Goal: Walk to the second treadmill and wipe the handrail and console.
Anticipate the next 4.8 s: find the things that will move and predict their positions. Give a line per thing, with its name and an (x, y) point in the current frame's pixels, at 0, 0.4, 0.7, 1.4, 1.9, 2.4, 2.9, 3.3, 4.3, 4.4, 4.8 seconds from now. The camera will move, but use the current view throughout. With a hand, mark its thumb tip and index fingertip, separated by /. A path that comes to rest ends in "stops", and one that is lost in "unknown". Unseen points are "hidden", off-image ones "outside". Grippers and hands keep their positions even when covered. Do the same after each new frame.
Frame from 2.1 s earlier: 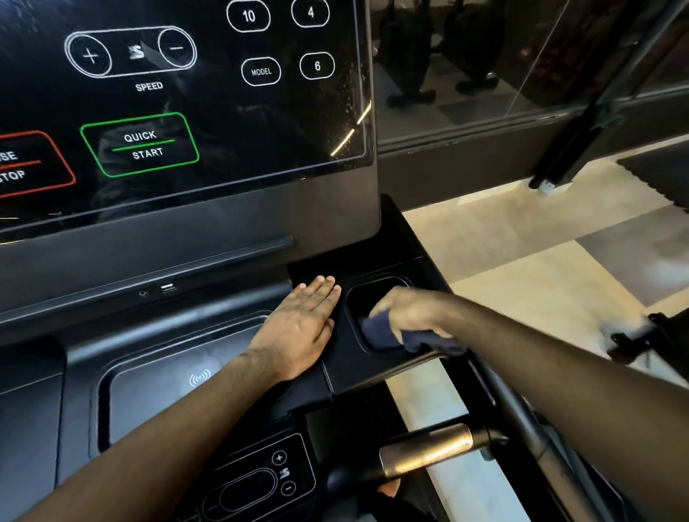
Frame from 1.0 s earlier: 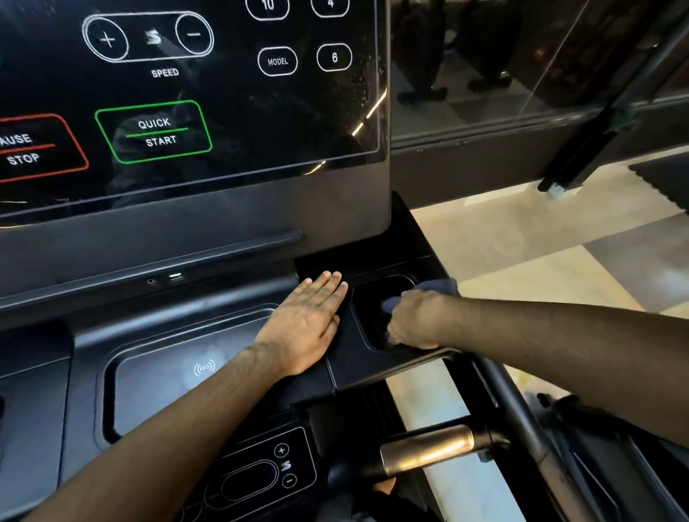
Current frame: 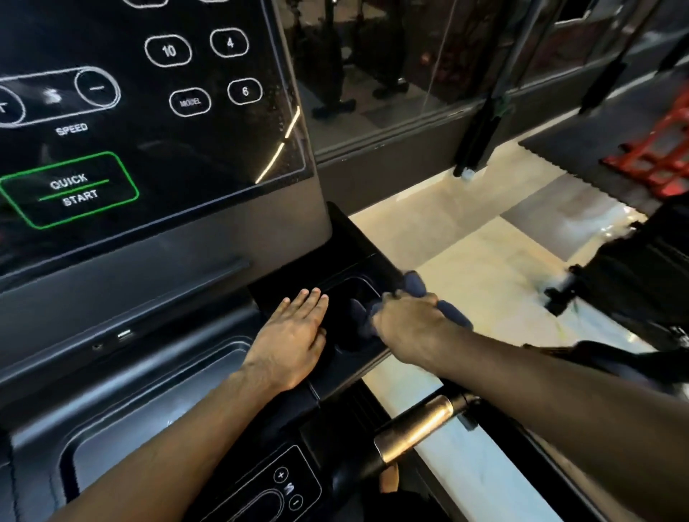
dark blue cleaning cloth: (415, 296) (460, 273) (440, 307) (426, 293) (430, 306) (467, 330) (480, 362) (509, 374) (569, 426) (543, 407) (545, 413)
left hand: (325, 325)/(327, 287) (353, 322)/(358, 285) (377, 312)/(378, 279) (390, 311)/(388, 282) (400, 316)/(403, 287) (415, 331)/(418, 297) (435, 339)/(440, 310) (446, 349)/(450, 320) (488, 381)/(483, 349) (492, 384)/(488, 352) (509, 400)/(504, 368)
right hand: (403, 328)/(384, 317) (443, 317)/(447, 267) (407, 312)/(425, 286) (428, 298)/(431, 295) (417, 312)/(417, 288) (449, 323)/(455, 320) (485, 343)/(482, 338) (505, 354)/(501, 360) (540, 395)/(536, 404) (520, 396)/(517, 389) (551, 407)/(548, 404)

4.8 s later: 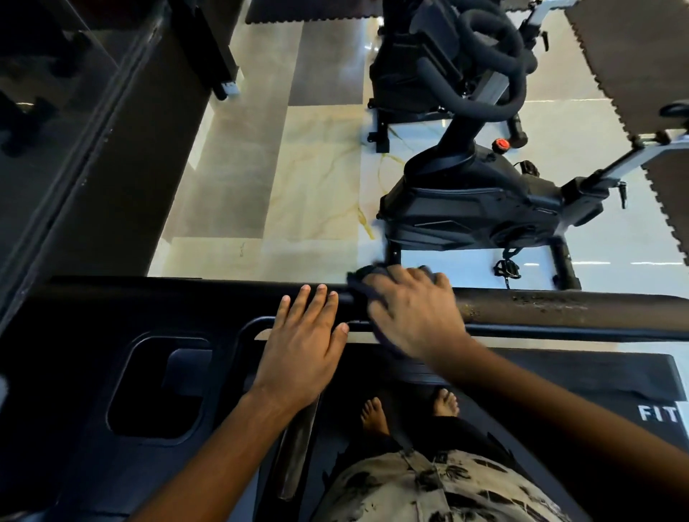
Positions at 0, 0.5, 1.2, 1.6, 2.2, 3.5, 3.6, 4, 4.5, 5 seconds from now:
dark blue cleaning cloth: (388, 288) (427, 287) (450, 291) (519, 293) (530, 297) (661, 300) (668, 303) outside (624, 339) (597, 331)
left hand: (346, 322)/(334, 286) (368, 325)/(355, 287) (401, 325)/(386, 285) (432, 329)/(414, 287) (475, 329)/(453, 288) (558, 329)/(532, 286) (567, 329)/(540, 286) (604, 331)/(575, 289) (653, 330)/(653, 313) (632, 321)/(632, 310)
right hand: (385, 284)/(387, 276) (398, 296)/(402, 289) (461, 289)/(456, 279) (515, 280)/(509, 276) (545, 286)/(533, 277) (654, 279)/(641, 278) (626, 298)/(614, 291) outside (672, 337)/outside (649, 342)/(677, 342)

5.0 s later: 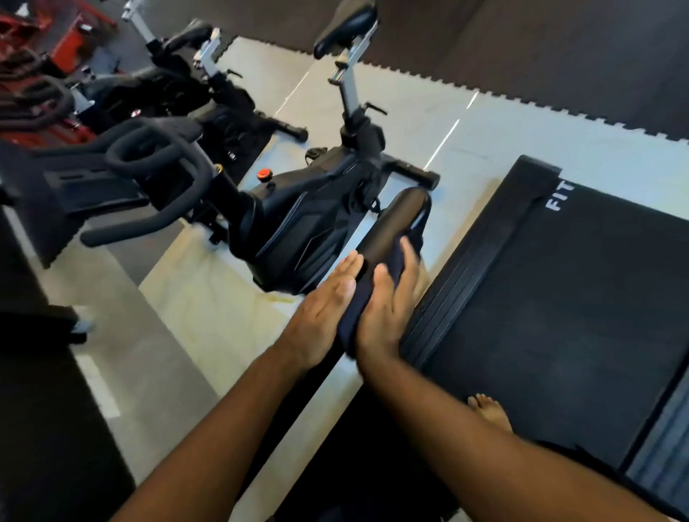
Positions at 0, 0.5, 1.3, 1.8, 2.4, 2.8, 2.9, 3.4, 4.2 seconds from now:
dark blue cleaning cloth: (366, 293) (367, 320) (335, 356) (297, 405) (296, 419) (256, 454) (265, 458) (253, 476) (274, 478)
left hand: (353, 281)/(361, 259) (335, 305)/(344, 281) (285, 364)/(302, 337) (253, 412)/(272, 382) (217, 466)/(240, 428) (192, 486)/(217, 448) (186, 494)/(215, 452) (180, 519)/(203, 471) (207, 495)/(219, 450)
right hand: (395, 265)/(413, 240) (385, 300)/(401, 278) (356, 336)/(375, 316) (318, 380)/(344, 353) (314, 399)/(333, 375) (285, 431)/(307, 405) (283, 432)/(299, 411) (270, 445)/(276, 431) (274, 468)/(298, 415)

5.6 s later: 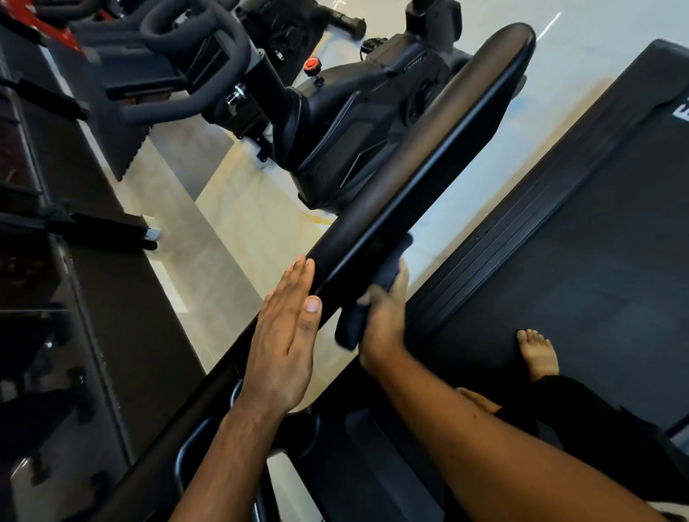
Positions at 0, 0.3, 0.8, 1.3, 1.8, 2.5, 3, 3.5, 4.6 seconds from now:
dark blue cleaning cloth: (368, 293) (385, 273) (430, 208) (434, 220) (526, 77) (185, 262) (83, 461) (79, 517) (123, 501)
left hand: (312, 295)/(310, 259) (337, 279)/(327, 237) (360, 247)/(350, 210) (385, 219)/(372, 184) (415, 158)/(403, 139) (187, 313)/(180, 296) (103, 502)/(85, 506) outside outside
right hand: (367, 292)/(389, 244) (381, 278)/(407, 229) (416, 232)/(445, 190) (437, 216)/(450, 177) (507, 116)/(534, 50) (215, 262)/(177, 244) (91, 449)/(69, 452) outside/(60, 517) (95, 503)/(100, 501)

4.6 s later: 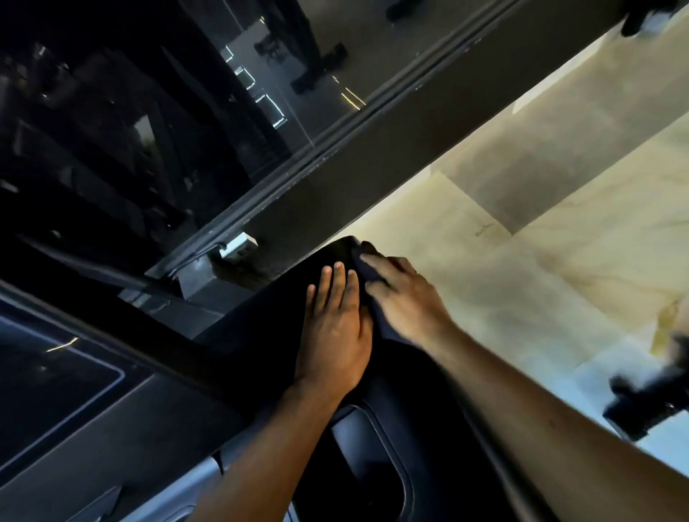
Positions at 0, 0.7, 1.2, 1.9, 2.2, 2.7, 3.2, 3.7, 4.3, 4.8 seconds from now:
dark blue cleaning cloth: (377, 296) (437, 346) (415, 349) (462, 396) (464, 406) (502, 455) (516, 474) (516, 506) outside outside
left hand: (362, 302)/(350, 267) (380, 325)/(366, 286) (403, 359)/(388, 311) (435, 396)/(415, 340) (445, 410)/(424, 351) (461, 433)/(440, 372) (479, 465)/(460, 399) (495, 492)/(479, 422) outside/(512, 469) outside/(540, 506)
right hand: (378, 270)/(374, 255) (416, 302)/(411, 293) (419, 344)/(419, 317) (468, 379)/(459, 358) (480, 400)/(470, 375) (501, 439)/(491, 407) (522, 444)/(508, 419) (514, 497)/(507, 439) outside/(540, 483) outside

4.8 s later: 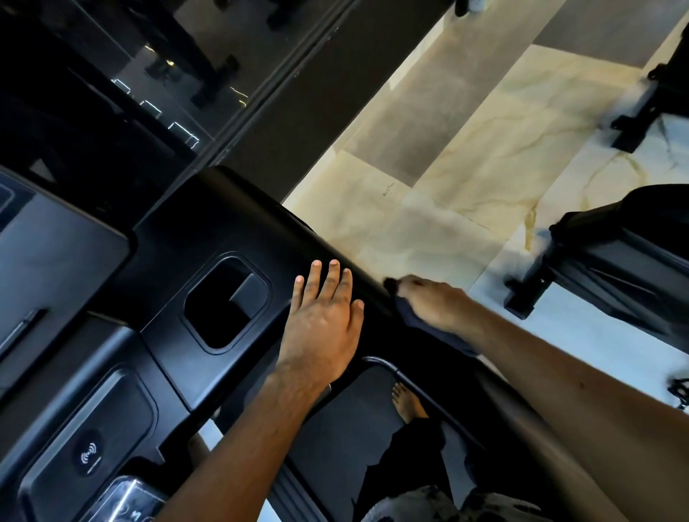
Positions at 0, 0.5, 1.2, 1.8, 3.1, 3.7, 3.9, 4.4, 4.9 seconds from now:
dark blue cleaning cloth: (420, 321) (405, 321) (453, 358) (482, 387) (607, 468) (660, 508) (648, 519) outside outside
left hand: (358, 297)/(346, 264) (378, 312)/(363, 276) (413, 340)/(395, 301) (437, 360)/(417, 319) (536, 432)/(498, 373) (601, 482)/(554, 415) (636, 513)/(572, 431) outside/(614, 461) outside/(651, 482)
right hand: (403, 291)/(405, 293) (403, 328)/(390, 307) (457, 335)/(446, 320) (485, 364)/(471, 342) (588, 425)/(579, 424) (643, 470)/(621, 445) (654, 517)/(617, 473) outside outside

